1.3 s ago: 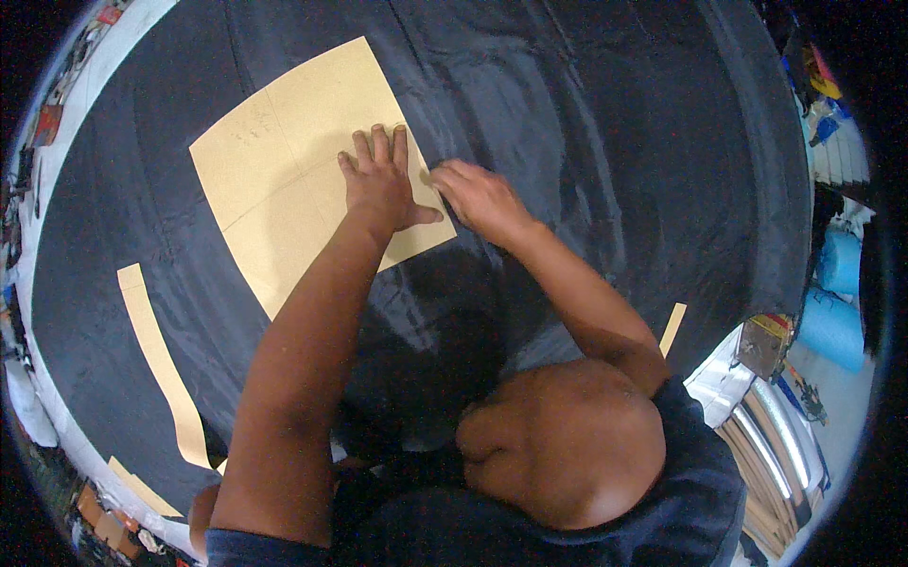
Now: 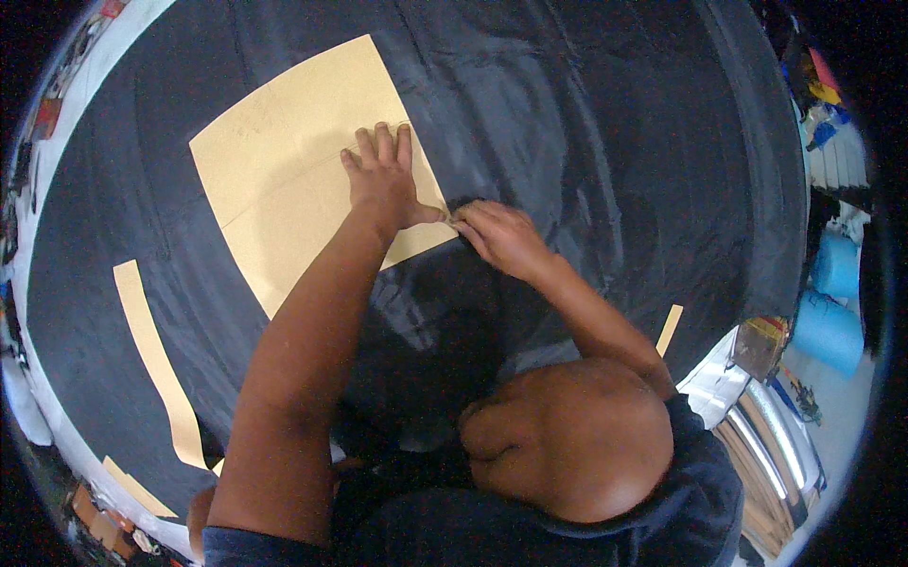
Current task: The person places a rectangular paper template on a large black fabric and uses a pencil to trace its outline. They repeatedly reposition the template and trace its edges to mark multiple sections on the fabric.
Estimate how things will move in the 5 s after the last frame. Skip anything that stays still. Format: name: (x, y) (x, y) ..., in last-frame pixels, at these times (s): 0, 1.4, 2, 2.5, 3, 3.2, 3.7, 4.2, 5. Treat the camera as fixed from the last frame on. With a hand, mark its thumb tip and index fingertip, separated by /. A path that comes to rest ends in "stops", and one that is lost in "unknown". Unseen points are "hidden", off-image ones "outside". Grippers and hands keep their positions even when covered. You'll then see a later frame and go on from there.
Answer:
rectangular tan paper template: (318, 176) (276, 152) (260, 40) (258, 51) (258, 51) (258, 51) (270, 48) (266, 47) (260, 39)
yellow pencil: (453, 221) (495, 171) (495, 174) (499, 173) (571, 105) (472, 0) (330, 73) (320, 74) (312, 41)
left hand: (436, 216)/(400, 127) (347, 210)/(315, 165) (283, 60)/(255, 31) (116, 327)/(101, 304) (210, 247)/(181, 239) (203, 212)/(176, 213) (225, 209)/(197, 210) (231, 221)/(198, 221) (170, 210)/(150, 209)
right hand: (458, 228)/(460, 219) (483, 181)/(483, 164) (482, 194)/(481, 173) (478, 194)/(483, 172) (561, 120)/(564, 93) (471, 19)/(469, 13) (336, 88)/(313, 66) (325, 95)/(311, 71) (299, 57)/(300, 34)

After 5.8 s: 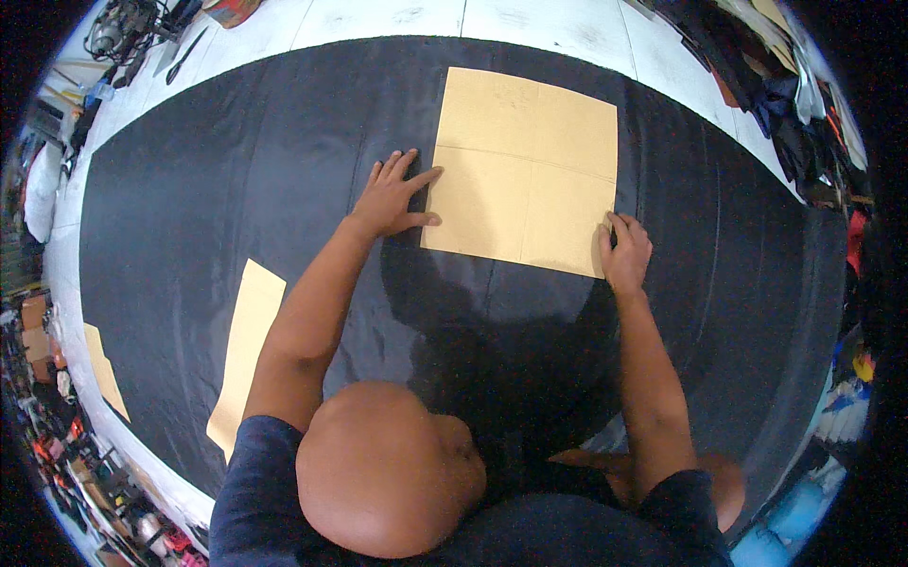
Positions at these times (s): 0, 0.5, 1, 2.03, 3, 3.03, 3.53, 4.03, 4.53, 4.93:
yellow pencil: (610, 227) (617, 227) (614, 218) (617, 234) (631, 238) (631, 238) (630, 238) (629, 240) (621, 235) (621, 236)
left hand: (435, 222)/(438, 169) (430, 220)/(436, 167) (410, 214)/(416, 164) (419, 219)/(423, 167) (425, 212)/(433, 160) (426, 212)/(434, 160) (426, 212)/(432, 160) (421, 213)/(430, 162) (408, 211)/(418, 161) (407, 211)/(419, 159)
right hand: (601, 232)/(613, 212) (605, 236)/(615, 225) (601, 223)/(611, 221) (591, 255)/(611, 238) (602, 256)/(624, 244) (602, 256)/(625, 245) (603, 256)/(623, 244) (602, 257)/(622, 246) (594, 255)/(616, 244) (592, 255)/(613, 242)

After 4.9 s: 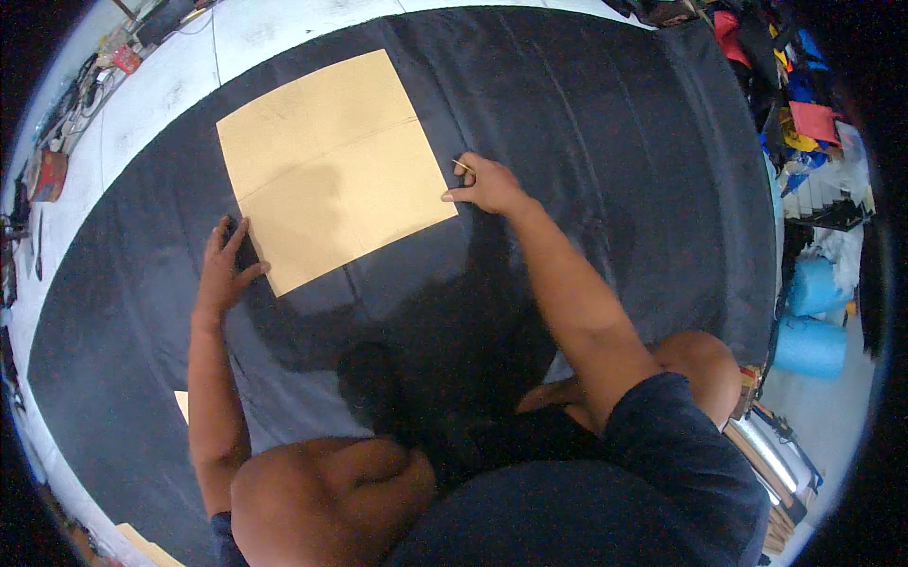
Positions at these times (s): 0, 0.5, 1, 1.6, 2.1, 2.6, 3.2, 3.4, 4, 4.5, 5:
yellow pencil: (463, 166) (465, 168) (471, 166) (441, 163) (451, 171) (442, 154) (239, 95) (232, 98) (229, 113) stops
left hand: (261, 269)/(243, 219) (268, 266)/(250, 218) (274, 264)/(253, 215) (263, 268)/(247, 213) (282, 126)/(257, 113) (301, 126)/(272, 117) (302, 127)/(266, 119) stops
right hand: (444, 201)/(460, 176) (450, 202)/(466, 178) (457, 198)/(470, 174) (448, 199)/(423, 151) (455, 200)/(430, 154) (447, 174)/(427, 140) (225, 92)/(228, 98) (220, 115)/(227, 112) (220, 121)/(225, 117) (220, 121)/(225, 117) (228, 119)/(231, 115)

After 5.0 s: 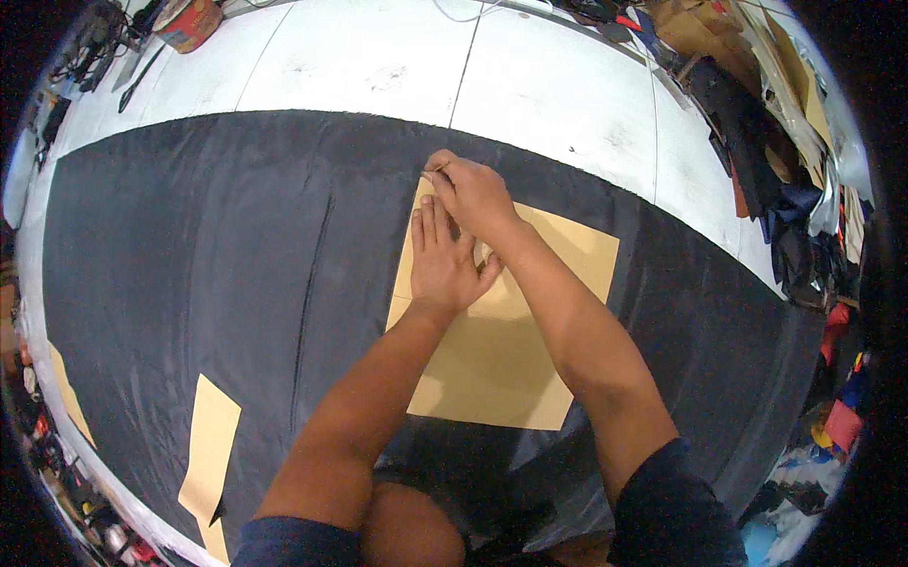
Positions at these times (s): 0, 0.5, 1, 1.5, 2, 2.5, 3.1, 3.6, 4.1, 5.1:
yellow pencil: (434, 172) (461, 180) (527, 198) (564, 215) (621, 236) (632, 242) (568, 220) (459, 178) (437, 173) (595, 226)
right hand: (433, 174)/(438, 167) (455, 185)/(458, 179) (516, 200)/(520, 199) (553, 216)/(557, 213) (611, 234)/(616, 235) (626, 237)/(629, 239) (560, 224)/(565, 219) (454, 181)/(458, 176) (429, 174)/(434, 171) (582, 225)/(584, 223)

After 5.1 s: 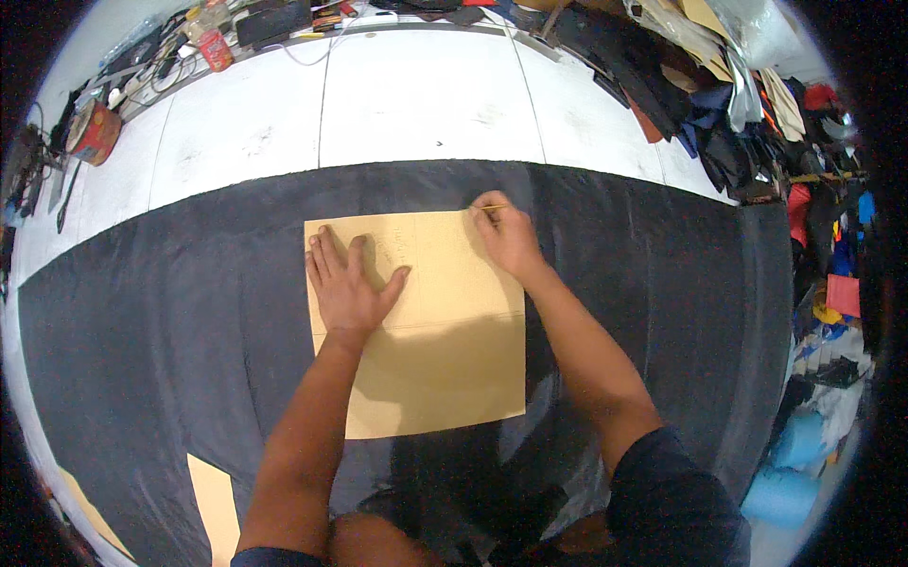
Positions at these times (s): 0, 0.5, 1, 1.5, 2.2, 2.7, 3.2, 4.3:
yellow pencil: (491, 207) (545, 210) (480, 314) (470, 304) (541, 232) (520, 208) (514, 237) (514, 265)
left hand: (400, 269)/(357, 236) (390, 268)/(348, 234) (375, 263)/(342, 233) (491, 258)/(486, 222) (492, 281)/(495, 207) (496, 288)/(496, 210) stops
right hand: (476, 210)/(480, 208) (530, 209)/(527, 209) (482, 324)/(475, 304) (468, 327)/(461, 302) (543, 234)/(537, 225) (521, 207)/(517, 203) (520, 246)/(516, 239) (519, 282)/(514, 272)

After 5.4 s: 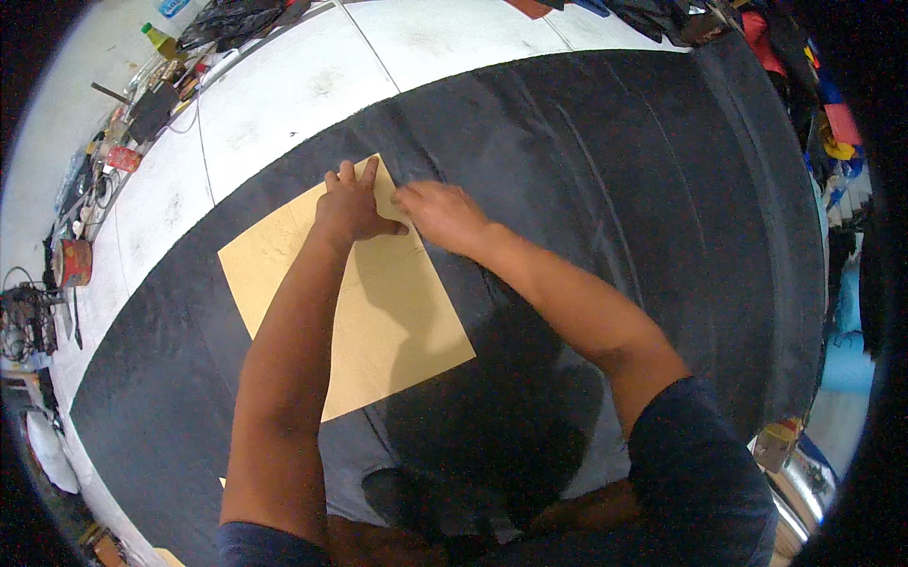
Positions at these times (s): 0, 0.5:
right hand: (410, 212)/(397, 198) (450, 278)/(437, 268)

